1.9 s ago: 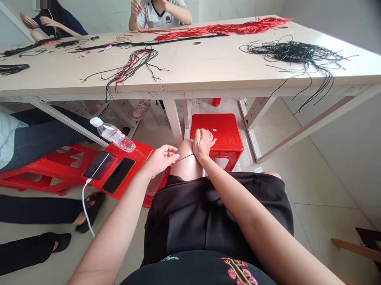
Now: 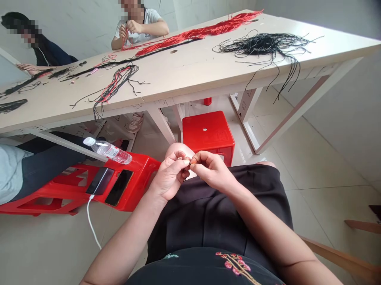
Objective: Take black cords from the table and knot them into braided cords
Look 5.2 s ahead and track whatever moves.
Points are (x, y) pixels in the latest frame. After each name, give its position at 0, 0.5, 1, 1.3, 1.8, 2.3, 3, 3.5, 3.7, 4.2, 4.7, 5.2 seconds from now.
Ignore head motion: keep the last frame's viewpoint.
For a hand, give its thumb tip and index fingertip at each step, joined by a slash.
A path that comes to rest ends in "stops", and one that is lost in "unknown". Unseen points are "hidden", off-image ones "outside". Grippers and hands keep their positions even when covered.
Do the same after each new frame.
black braided cord: (190, 163) (182, 164) (175, 168) (178, 170) (171, 159) (168, 165) (165, 180) (170, 181) (172, 182) (169, 184) (167, 183) (172, 180)
left hand: (190, 161)/(183, 157) (188, 165)/(180, 164) (175, 165)/(168, 167) (181, 164)/(174, 163) (158, 164)/(157, 155) (161, 173)/(164, 165) (165, 181)/(168, 179) (171, 181)/(170, 178) (172, 181)/(172, 181) (172, 184)/(171, 186) (172, 185)/(167, 183) (174, 182)/(170, 179)
right hand: (192, 166)/(193, 167) (183, 164)/(186, 167) (169, 173)/(176, 180) (174, 170)/(178, 175) (194, 152)/(199, 156) (179, 161)/(183, 164) (162, 183)/(167, 188) (171, 182)/(174, 188) (172, 182)/(177, 187) (167, 181)/(176, 189) (165, 181)/(174, 189) (171, 177)/(175, 185)

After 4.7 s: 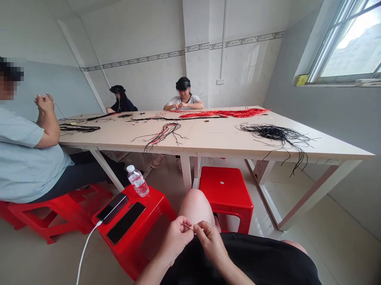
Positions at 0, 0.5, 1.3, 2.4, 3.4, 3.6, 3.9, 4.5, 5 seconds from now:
black braided cord: (192, 227) (198, 224) (206, 219) (200, 220) (199, 208) (200, 205) (200, 202) (202, 201) (202, 199)
left hand: (196, 231)/(191, 228) (201, 228)/(196, 224) (193, 220)/(189, 215) (195, 221)/(191, 219) (198, 208)/(193, 203) (199, 205)/(194, 200) (199, 203)/(195, 197) stops
right hand: (194, 223)/(197, 236) (199, 220)/(199, 232) (226, 217)/(227, 222) (203, 231)/(202, 231) (201, 201)/(207, 190) (204, 192)/(207, 184) (203, 188)/(207, 180) (206, 183)/(211, 177) (205, 180)/(210, 177)

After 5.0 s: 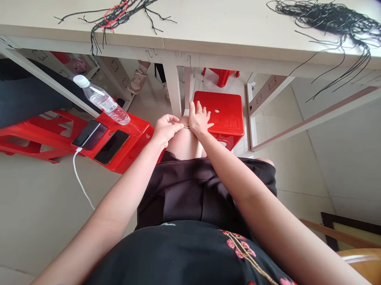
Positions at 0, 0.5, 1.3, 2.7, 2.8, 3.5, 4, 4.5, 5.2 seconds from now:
black braided cord: (186, 127) (184, 128) (180, 129) (176, 135) (176, 135) (171, 139) (168, 138) (183, 132) (183, 119)
left hand: (183, 128)/(178, 123) (181, 128)/(177, 125) (175, 126)/(176, 126) (169, 132)/(168, 134) (167, 131)/(168, 135) (160, 139)/(160, 140) (157, 143)/(154, 141) (186, 135)/(184, 127) (182, 123)/(176, 120)
right hand: (192, 104)/(199, 103) (190, 103)/(197, 103) (190, 104)/(197, 103) (189, 106)/(196, 105) (189, 106)/(196, 105) (189, 107)/(195, 106) (189, 108)/(194, 106) (189, 107)/(193, 107) (187, 117)/(185, 113)

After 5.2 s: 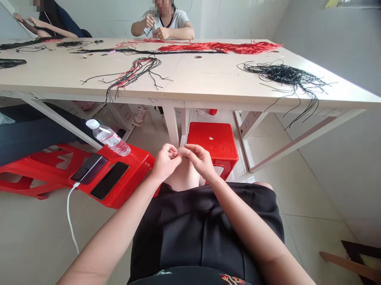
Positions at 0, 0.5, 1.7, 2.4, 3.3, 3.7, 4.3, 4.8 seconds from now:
black braided cord: (182, 153) (192, 121) (205, 71) (204, 71) (196, 149) (202, 160) (200, 161) (201, 164)
left hand: (181, 156)/(176, 154) (188, 124)/(183, 121) (189, 72)/(189, 62) (189, 72)/(188, 62) (201, 148)/(198, 142) (199, 160)/(199, 141) (196, 159)/(193, 143) (199, 164)/(194, 151)
right hand: (185, 151)/(183, 147) (203, 120)/(202, 125) (225, 71)/(223, 74) (226, 71)/(224, 75) (201, 142)/(198, 148) (206, 159)/(199, 165) (203, 170)/(202, 166) (207, 164)/(203, 169)

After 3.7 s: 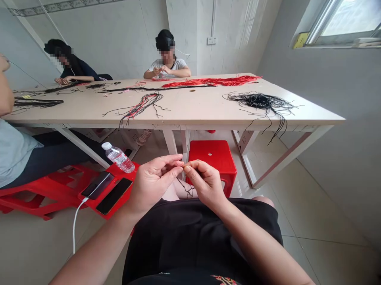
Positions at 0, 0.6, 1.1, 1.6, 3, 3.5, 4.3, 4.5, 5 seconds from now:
black braided cord: (184, 169) (183, 170) (184, 172) (186, 180) (161, 173) (152, 170) (170, 189) (181, 184) (191, 183)
left hand: (182, 169)/(182, 156) (180, 169)/(178, 157) (183, 172)/(179, 163) (185, 176)/(181, 167) (143, 175)/(143, 175) (134, 158)/(127, 154) (167, 189)/(165, 184) (181, 191)/(180, 187) (179, 186)/(177, 184)
right hand: (186, 168)/(183, 173) (184, 177)/(185, 174) (188, 172)/(187, 176) (191, 171)/(192, 179) (191, 156)/(190, 157) (159, 202)/(155, 205) (173, 210)/(170, 199) (185, 193)/(188, 172) (211, 178)/(213, 184)

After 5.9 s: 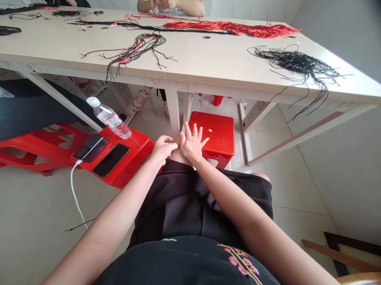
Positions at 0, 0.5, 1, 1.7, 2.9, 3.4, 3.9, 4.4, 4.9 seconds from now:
right hand: (182, 133)/(185, 123) (182, 123)/(190, 116) (178, 118)/(187, 113) (177, 118)/(187, 115) stops

